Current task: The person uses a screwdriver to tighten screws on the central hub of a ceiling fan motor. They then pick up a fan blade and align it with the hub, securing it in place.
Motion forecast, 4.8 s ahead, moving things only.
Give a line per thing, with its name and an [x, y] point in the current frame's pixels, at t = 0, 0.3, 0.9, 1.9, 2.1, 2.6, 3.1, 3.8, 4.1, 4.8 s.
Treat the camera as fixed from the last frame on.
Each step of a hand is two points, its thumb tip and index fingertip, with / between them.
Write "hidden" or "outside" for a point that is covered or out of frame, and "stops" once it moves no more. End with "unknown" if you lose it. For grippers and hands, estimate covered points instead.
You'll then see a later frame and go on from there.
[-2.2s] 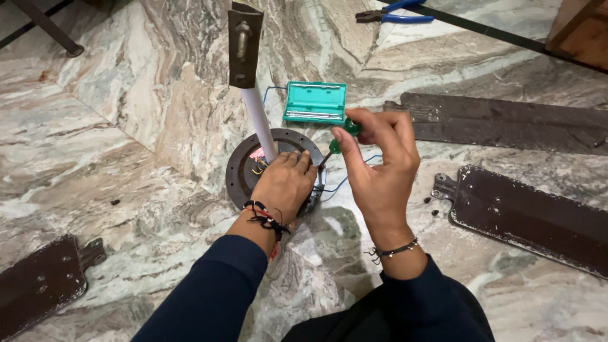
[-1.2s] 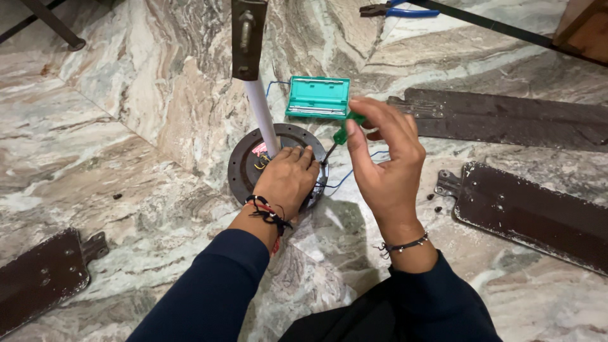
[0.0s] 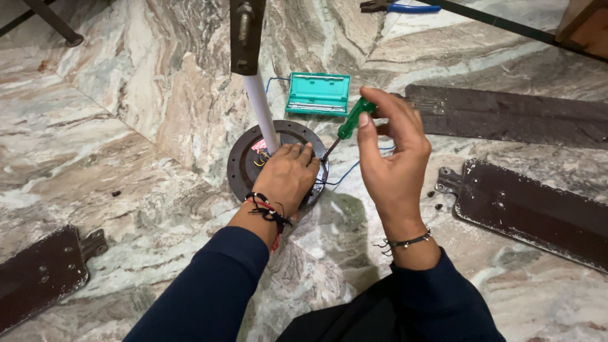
right hand: [362, 117]/[363, 91] [357, 113]/[366, 94] [352, 116]/[362, 100] [362, 117]/[361, 89] [351, 117]/[362, 96] [352, 117]/[356, 95] [367, 112]/[368, 85] [354, 116]/[362, 92] [362, 116]/[382, 92] [365, 114]/[364, 80]

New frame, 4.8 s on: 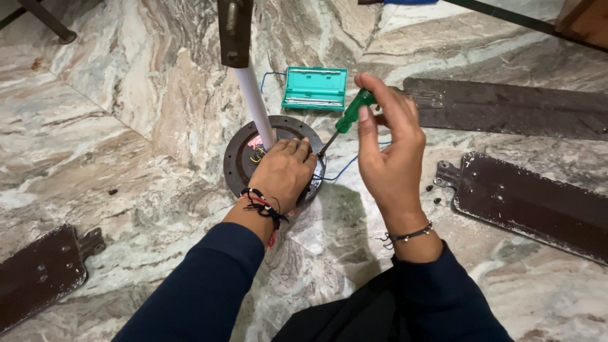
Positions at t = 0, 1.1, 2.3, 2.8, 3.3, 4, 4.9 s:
right hand: [361, 109]/[359, 74] [365, 113]/[375, 77] [356, 110]/[368, 70] [352, 108]/[362, 88] [349, 110]/[357, 92] [349, 109]/[357, 84] [363, 105]/[357, 79]

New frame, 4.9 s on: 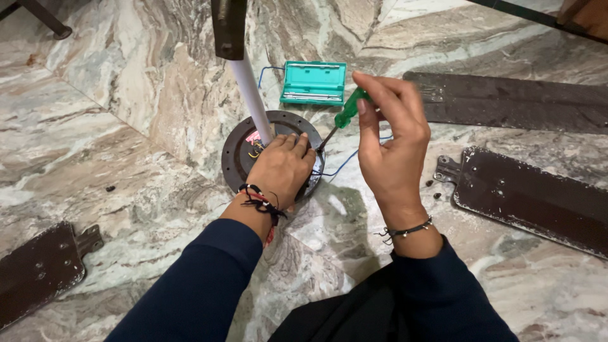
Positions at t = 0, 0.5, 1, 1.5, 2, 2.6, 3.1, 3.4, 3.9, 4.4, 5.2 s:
green-handled screwdriver: [343, 119] [343, 122] [338, 124] [339, 122] [357, 117] [352, 127] [335, 143] [333, 144] [330, 145] [333, 140] [355, 137]
long dark screw: hidden hidden hidden hidden [320, 151] [320, 151] [318, 153] [317, 153] hidden hidden [332, 148]
right hand: [361, 100]/[354, 73] [348, 102]/[359, 78] [338, 110]/[351, 79] [345, 109]/[359, 73] [363, 100]/[371, 79] [327, 125]/[343, 116] [318, 152]/[330, 148] [320, 153]/[331, 146] [325, 155]/[329, 139] [325, 145]/[327, 136] [339, 141]/[348, 136]

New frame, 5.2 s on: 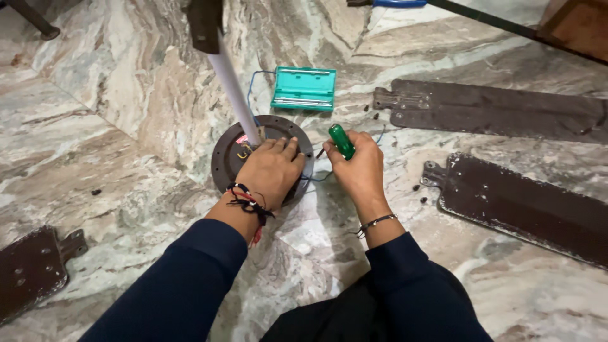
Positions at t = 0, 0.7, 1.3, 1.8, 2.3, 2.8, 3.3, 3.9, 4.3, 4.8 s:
green-handled screwdriver: [342, 143] [359, 164] [367, 160] [464, 183] [483, 194] [484, 187] [444, 154] [369, 159] [371, 175] [361, 181]
dark brown fan blade with chipped edges: [524, 206] [524, 206] [524, 206] [607, 216] [581, 214] [581, 212] [543, 148] [461, 137] [467, 157] [468, 171]
long dark screw: [319, 153] [350, 186] [358, 180] [358, 180] [358, 180] [358, 180] hidden hidden hidden hidden
left hand: [273, 203]/[296, 155] [301, 193]/[309, 168] [338, 187]/[341, 167] [421, 196]/[426, 167] [419, 189]/[430, 162] [416, 179]/[428, 166] [373, 163]/[384, 139] [298, 175]/[305, 152] [289, 166]/[300, 151] [277, 161]/[244, 140]
right hand: [327, 146]/[335, 142] [345, 176]/[361, 172] [361, 169]/[367, 157] [442, 204]/[454, 152] [465, 231]/[462, 150] [476, 223]/[462, 146] [449, 194]/[411, 117] [382, 195]/[334, 126] [384, 214]/[335, 139] [372, 217]/[337, 144]

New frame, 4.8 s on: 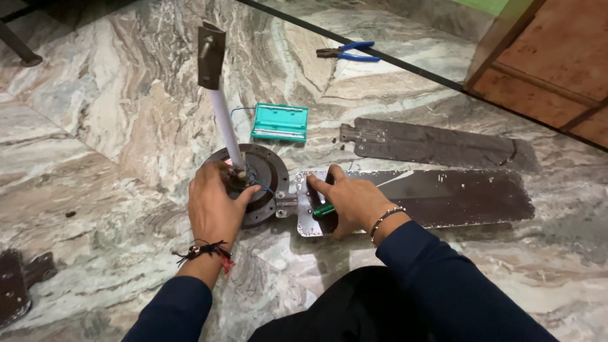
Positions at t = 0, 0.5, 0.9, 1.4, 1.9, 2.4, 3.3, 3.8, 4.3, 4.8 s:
green-handled screwdriver: [330, 208] [346, 202] [354, 202] [349, 204] [337, 208] [334, 199] [330, 202] [330, 207] [331, 213] [329, 217]
ceiling fan motor with white downrod: [243, 184] [233, 190] [236, 191] [243, 197] [240, 195] [239, 197] [236, 191] stops
dark brown fan blade with chipped edges: [413, 199] [426, 194] [435, 196] [431, 193] [418, 199] [411, 198] [408, 209] [406, 216] [403, 219] [402, 222]
left hand: [256, 190]/[226, 171] [248, 178]/[226, 169] [238, 187]/[234, 164] [245, 190]/[247, 169] [247, 193]/[244, 168] [251, 190]/[225, 165] [264, 201]/[272, 192] [276, 212]/[273, 202] [279, 218]/[276, 207] [274, 226]/[275, 206]
right hand: [340, 240]/[309, 176] [353, 239]/[325, 170] [365, 236]/[334, 171] [362, 240]/[326, 173] [352, 241]/[314, 180] [342, 231]/[312, 171] [337, 237]/[312, 173] [334, 242]/[312, 178] [334, 247]/[312, 180] [333, 250]/[313, 182]

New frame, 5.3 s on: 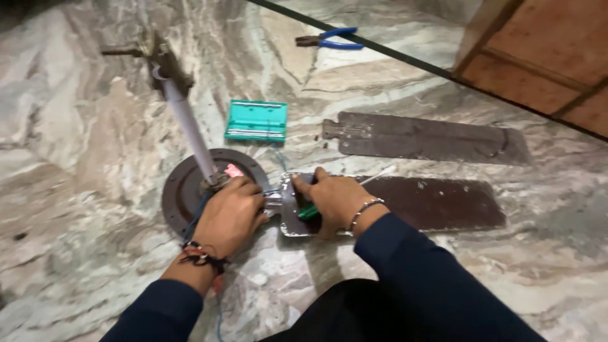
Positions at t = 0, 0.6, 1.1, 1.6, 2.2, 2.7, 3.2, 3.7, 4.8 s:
green-handled screwdriver: [313, 211] [311, 203] [295, 205] [327, 198] [387, 206] [370, 213] [306, 213] [283, 215] [281, 176]
ceiling fan motor with white downrod: [216, 195] [213, 199] [217, 201] [221, 199] [215, 192] [215, 192] [215, 192] [215, 192] [211, 208]
dark brown fan blade with chipped edges: [389, 204] [384, 183] [381, 163] [381, 162] [375, 155] [375, 155] [375, 155] [375, 155] [367, 171]
left hand: [267, 221]/[259, 209] [269, 210]/[260, 202] [271, 197]/[263, 193] [276, 190]/[267, 188] [363, 207]/[356, 204] [350, 214]/[354, 209] [284, 228]/[284, 221] [261, 239]/[257, 232] [264, 195]/[256, 186]
right hand: [327, 238]/[294, 176] [324, 230]/[290, 178] [309, 194]/[289, 177] [343, 192]/[325, 174] [377, 217]/[385, 207] [368, 221]/[367, 206] [308, 220]/[302, 208] [282, 226]/[276, 206] [270, 179]/[276, 173]

